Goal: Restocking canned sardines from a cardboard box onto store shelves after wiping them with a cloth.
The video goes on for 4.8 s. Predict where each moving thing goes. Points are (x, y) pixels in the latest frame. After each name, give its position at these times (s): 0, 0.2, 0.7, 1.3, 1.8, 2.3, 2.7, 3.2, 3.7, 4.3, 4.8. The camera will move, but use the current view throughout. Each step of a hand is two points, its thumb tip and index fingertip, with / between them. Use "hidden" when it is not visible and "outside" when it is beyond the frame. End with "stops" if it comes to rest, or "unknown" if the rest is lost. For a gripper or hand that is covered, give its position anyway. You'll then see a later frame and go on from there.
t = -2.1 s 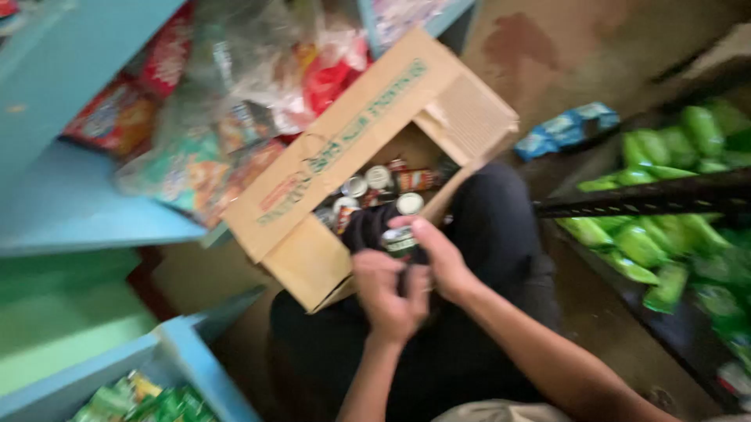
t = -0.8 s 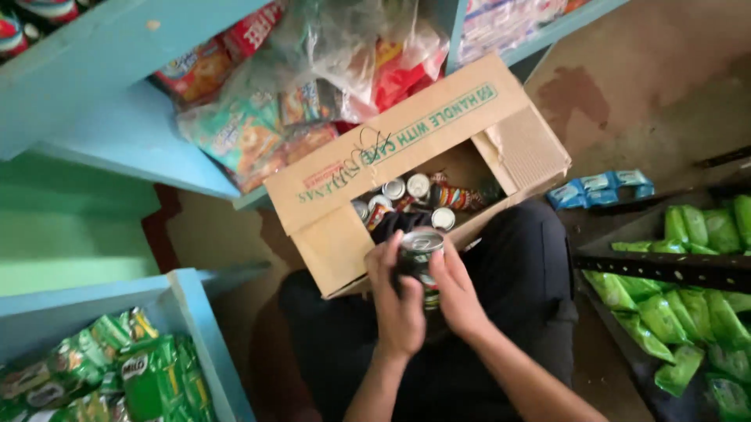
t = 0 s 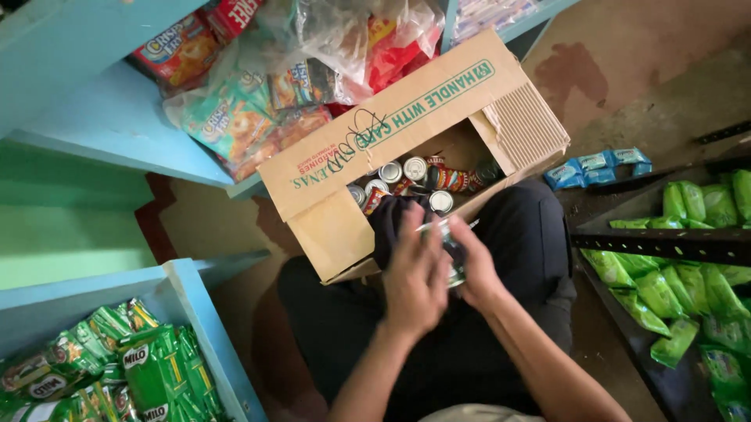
green sardine can: (447, 252) (437, 254) (449, 244) (428, 263) (439, 267) (438, 235) (441, 239) (438, 257) stops
black cloth: (397, 229) (403, 239) (396, 220) (404, 218) (412, 220) (404, 221) (401, 245) (403, 218) (389, 241) (394, 222) (392, 230)
left hand: (448, 254)/(442, 220) (374, 214)/(369, 186) (457, 263)/(451, 230) (413, 229)/(413, 212) (421, 240)/(416, 214) (455, 266)/(455, 243) (374, 230)/(370, 223) (426, 239)/(425, 250) (346, 213)/(337, 209) (445, 254)/(442, 263) (366, 204)/(364, 207)
right hand: (455, 209)/(444, 229) (459, 213)/(420, 231) (462, 213)/(439, 229) (432, 228)/(417, 245) (434, 230)/(422, 239) (448, 218)/(433, 235) (458, 210)/(431, 224) (443, 223)/(430, 242) (445, 222)/(422, 239) (435, 231)/(423, 245) (441, 227)/(426, 224)

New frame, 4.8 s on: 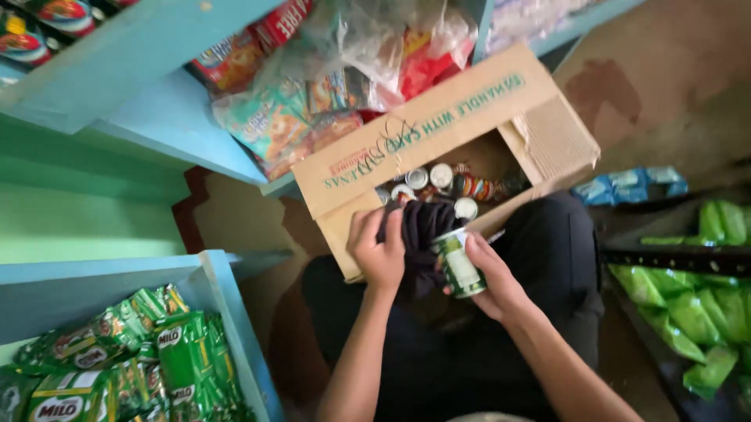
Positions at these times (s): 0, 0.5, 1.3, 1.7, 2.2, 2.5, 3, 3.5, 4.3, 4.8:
green sardine can: (460, 263) (465, 251) (464, 264) (457, 257) (466, 260) (466, 272) (467, 271) (467, 270) (453, 283) (467, 283)
black cloth: (420, 234) (419, 220) (421, 219) (414, 233) (420, 249) (423, 221) (424, 235) (420, 245) (434, 225) (433, 239)
left hand: (397, 208)/(394, 211) (471, 255)/(479, 260) (447, 244)/(452, 242) (474, 278)/(484, 275) (403, 235)/(407, 225) (451, 240)/(450, 237) (474, 282)/(485, 283) (398, 222)/(395, 219) (436, 263)/(443, 264) (456, 319)/(469, 293)
right hand: (468, 236)/(453, 233) (473, 229)/(464, 233) (462, 234)/(460, 232) (458, 231)/(462, 226) (479, 223)/(452, 236) (468, 238)/(454, 234) (462, 234)/(455, 258) (486, 233)/(447, 237) (430, 308)/(432, 262) (460, 295)/(451, 267)

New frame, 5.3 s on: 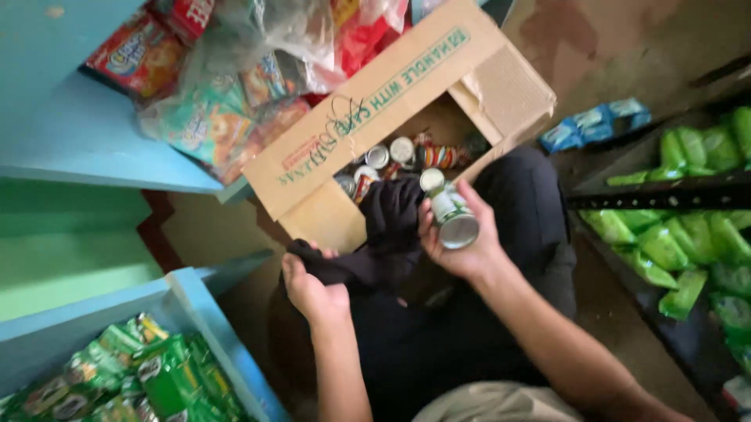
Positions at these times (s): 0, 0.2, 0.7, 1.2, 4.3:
green sardine can: (453, 217) (437, 227) (447, 234) (459, 224) outside
black cloth: (378, 234) (390, 218) (406, 205) (407, 206) hidden
left hand: (286, 250)/(290, 245) (368, 224)/(353, 225) (460, 272)/(463, 242) (430, 256)/(444, 221) unknown
right hand: (461, 179)/(431, 199) (449, 195)/(439, 216) (453, 210)/(442, 221) (462, 197)/(452, 205) outside

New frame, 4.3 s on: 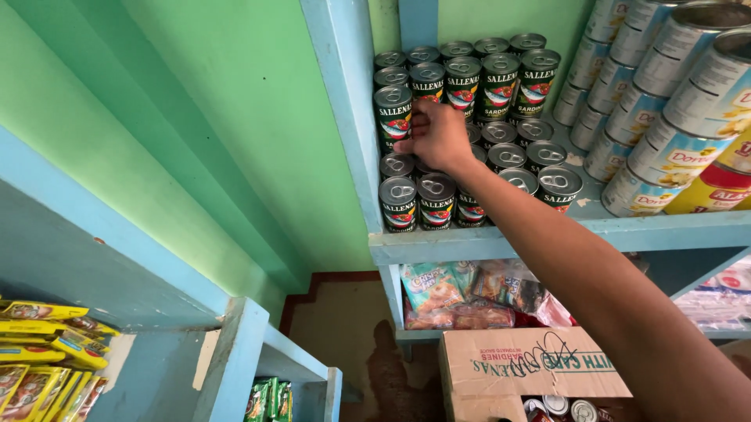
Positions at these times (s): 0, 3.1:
green sardine can: (394, 116) (380, 123)
right hand: (394, 151)/(407, 110) outside

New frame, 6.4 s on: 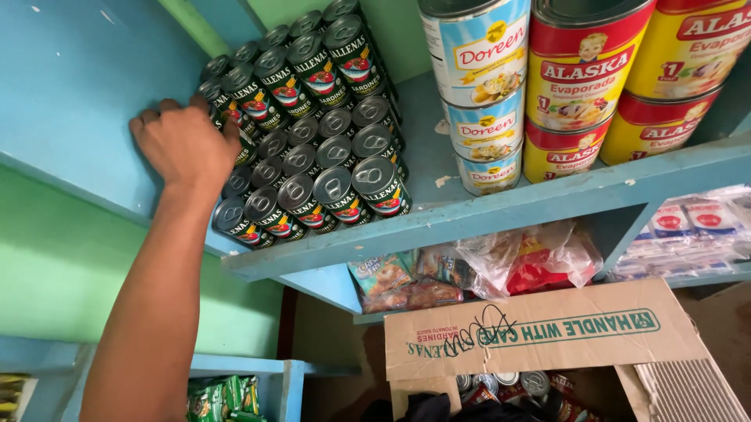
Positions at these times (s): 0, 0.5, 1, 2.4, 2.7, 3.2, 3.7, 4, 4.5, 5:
green sardine can: (223, 111) (226, 107) (253, 136) hidden hidden hidden hidden hidden hidden hidden
black cloth: (452, 410) (452, 410) (452, 410) outside outside outside outside outside outside outside
green sardine can: hidden hidden hidden (505, 360) (530, 402) (500, 398) (505, 412) outside (506, 415) outside
left hand: (224, 119)/(193, 114) (227, 116)/(199, 111) (268, 170)/(242, 166) outside outside outside outside (437, 355)/(441, 365) outside/(520, 418) (476, 354)/(471, 367)

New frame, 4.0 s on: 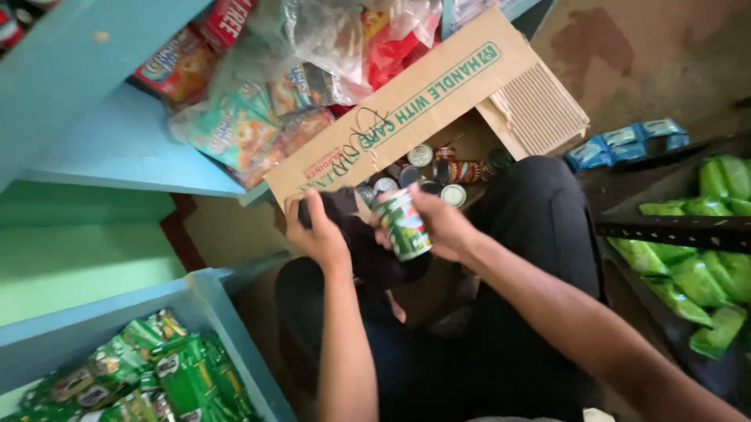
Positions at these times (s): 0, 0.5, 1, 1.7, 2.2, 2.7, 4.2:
black cloth: (366, 240) (377, 254) (376, 237) (398, 241) (398, 232) (388, 210) (374, 250)
green sardine can: (402, 224) (405, 218) (411, 240) (433, 203) (420, 208) (421, 219) (443, 234)
left hand: (310, 188)/(321, 199) (425, 224)/(414, 209) (354, 174)/(354, 189) (440, 223)/(416, 189) (427, 224)/(398, 194) (395, 202)/(405, 191) (318, 237)/(347, 206)
right hand: (406, 181)/(379, 201) (401, 191)/(393, 205) (402, 199)/(390, 218) (445, 175)/(421, 177) (419, 187)/(409, 190) (413, 196)/(416, 198) (449, 264)/(433, 196)

